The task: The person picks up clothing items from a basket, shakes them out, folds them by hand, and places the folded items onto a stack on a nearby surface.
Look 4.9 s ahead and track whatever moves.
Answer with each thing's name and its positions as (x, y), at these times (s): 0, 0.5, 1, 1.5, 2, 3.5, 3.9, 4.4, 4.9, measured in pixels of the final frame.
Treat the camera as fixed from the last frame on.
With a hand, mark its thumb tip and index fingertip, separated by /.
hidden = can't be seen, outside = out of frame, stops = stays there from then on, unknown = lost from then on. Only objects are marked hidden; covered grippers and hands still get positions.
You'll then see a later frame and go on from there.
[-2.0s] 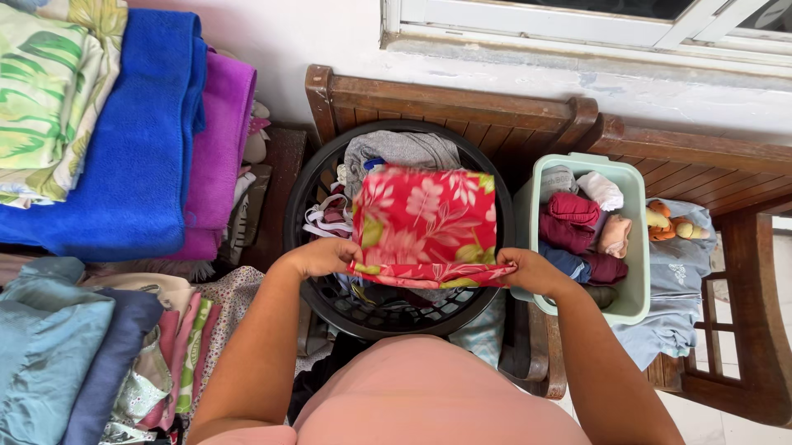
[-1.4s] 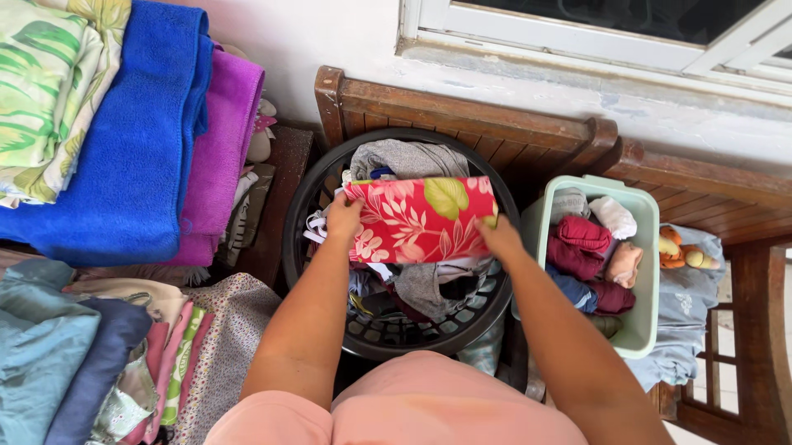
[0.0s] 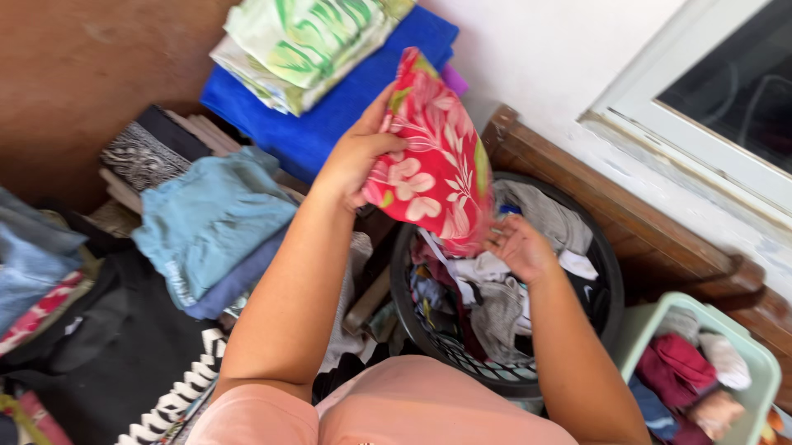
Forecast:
red floral cloth: (431, 155) outside (306, 11) (276, 15) (332, 47) stops
blue-grey flower-print pillowcase: hidden hidden hidden hidden (437, 300) (453, 307) (458, 314) (540, 255) (630, 265)
grey garment with teal and yellow patches: (461, 327) (461, 327) (461, 327) (461, 327) (461, 327) (461, 327) (461, 327) (544, 336) (470, 340)
left hand: (403, 149)/(403, 84) outside (285, 76)/(268, 63) (287, 41)/(238, 11) (458, 248)/(460, 247) (446, 292)/(443, 290) (459, 304)/(458, 300) (543, 231)/(536, 236) (492, 103)/(491, 116)
right hand: (511, 220)/(504, 220) (442, 102)/(428, 91) (386, 122)/(380, 115) (431, 147)/(424, 142) (499, 262)/(495, 259) (489, 333)/(487, 332) (495, 336)/(493, 333) (578, 267)/(580, 254) outside

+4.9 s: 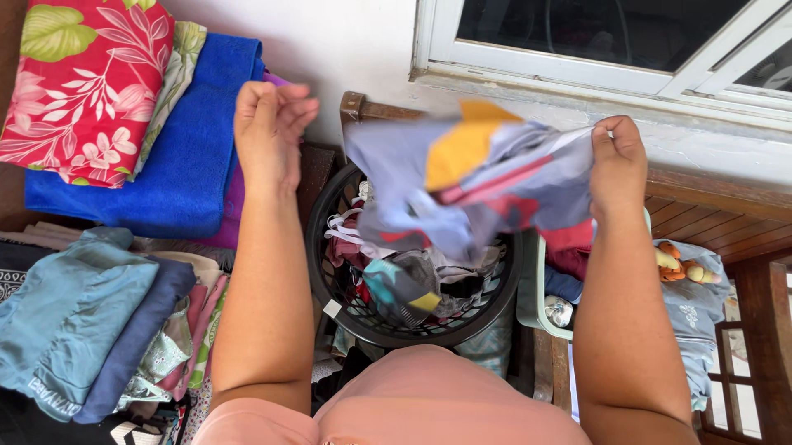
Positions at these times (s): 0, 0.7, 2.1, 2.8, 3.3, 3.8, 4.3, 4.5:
blue-grey flower-print pillowcase: (470, 179) (463, 225) (451, 135) (430, 180) (426, 191) (435, 144) (429, 157) (450, 106)
left hand: (278, 87)/(284, 99) (345, 153)/(355, 132) (288, 71)/(288, 50) (275, 164)/(289, 168) (271, 143)/(275, 133) (245, 86)/(246, 77) (247, 59)/(253, 56) (230, 29)/(235, 24)
right hand: (595, 131)/(590, 134) (570, 182)/(568, 162) (686, 85)/(699, 57) (590, 171)/(565, 172) (616, 151)/(616, 142) (662, 89)/(659, 86) (658, 80)/(650, 74) (730, 46)/(738, 34)

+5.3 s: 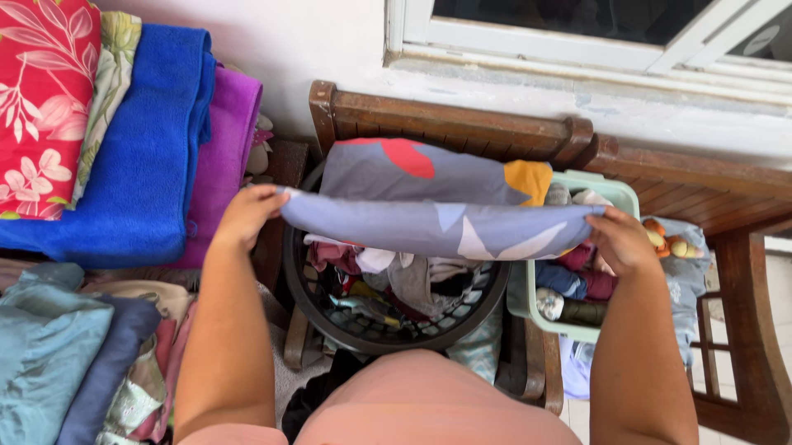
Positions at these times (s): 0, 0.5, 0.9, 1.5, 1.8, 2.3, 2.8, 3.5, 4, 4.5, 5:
blue-grey flower-print pillowcase: (433, 204) (432, 183) (438, 184) (436, 187) (435, 191) (433, 189) (472, 203) (446, 235) (457, 201) (442, 191) (436, 194)
left hand: (287, 200)/(291, 197) (340, 142)/(326, 129) (376, 161)/(348, 134) (415, 175)/(414, 148) (431, 197)/(436, 172) (432, 191)/(429, 174) (411, 148)/(429, 148) (392, 187)/(421, 189) (386, 166)/(392, 158) (383, 151)/(394, 109) (388, 254)/(378, 245)
right hand: (591, 218)/(588, 213) (547, 165)/(558, 151) (461, 203)/(466, 178) (479, 233)/(481, 227) (441, 233)/(429, 241) (455, 203)/(456, 196) (526, 197)/(505, 172) (517, 224)/(489, 190) (515, 225)/(507, 195) (513, 146)/(522, 125) (503, 236)/(518, 214)

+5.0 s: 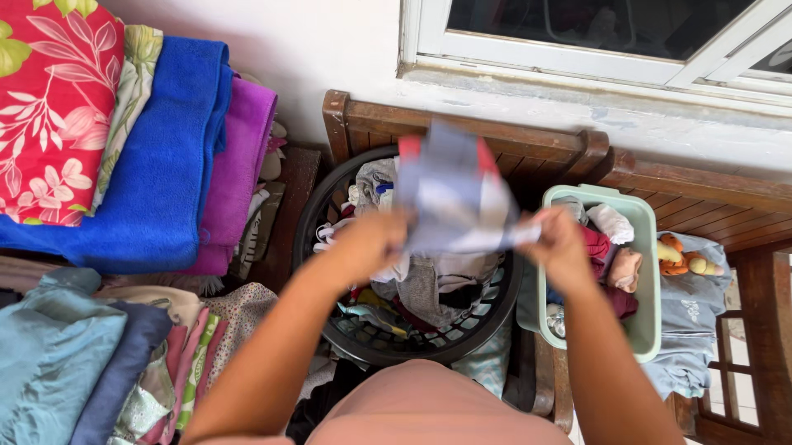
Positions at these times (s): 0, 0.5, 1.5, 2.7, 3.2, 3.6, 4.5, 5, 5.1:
blue-grey flower-print pillowcase: (452, 198) (445, 242) (436, 231) (213, 165) outside (28, 80) stops
left hand: (403, 256)/(393, 246) (409, 220)/(405, 226) (409, 237)/(380, 218) (159, 183)/(115, 128) (3, 143)/outside (13, 137)/outside (82, 84)/(11, 43) (99, 113)/(16, 64) (97, 118)/(17, 66)
right hand: (518, 242)/(533, 220) (493, 218)/(495, 208) (457, 244)/(477, 219) (315, 183)/(291, 148) (119, 118)/(135, 90) (119, 117)/(121, 80) (10, 41)/(5, 10) (23, 53)/(15, 15) (23, 46)/(8, 5)

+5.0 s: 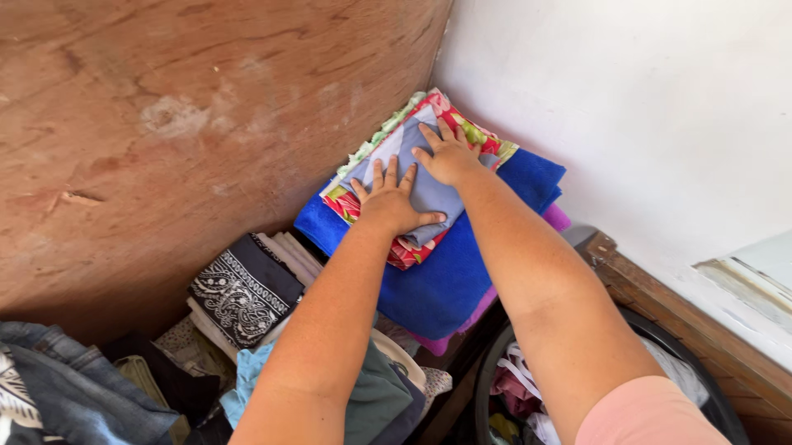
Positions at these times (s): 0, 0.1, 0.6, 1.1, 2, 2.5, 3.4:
blue-grey flower-print pillowcase: (415, 176) (417, 178) (399, 219) stops
left hand: (446, 226)/(413, 164) (442, 228)/(412, 166) (504, 254)/(495, 226) outside outside outside outside
right hand: (414, 153)/(422, 126) (420, 151)/(427, 122) (541, 307)/(540, 296) outside outside outside outside

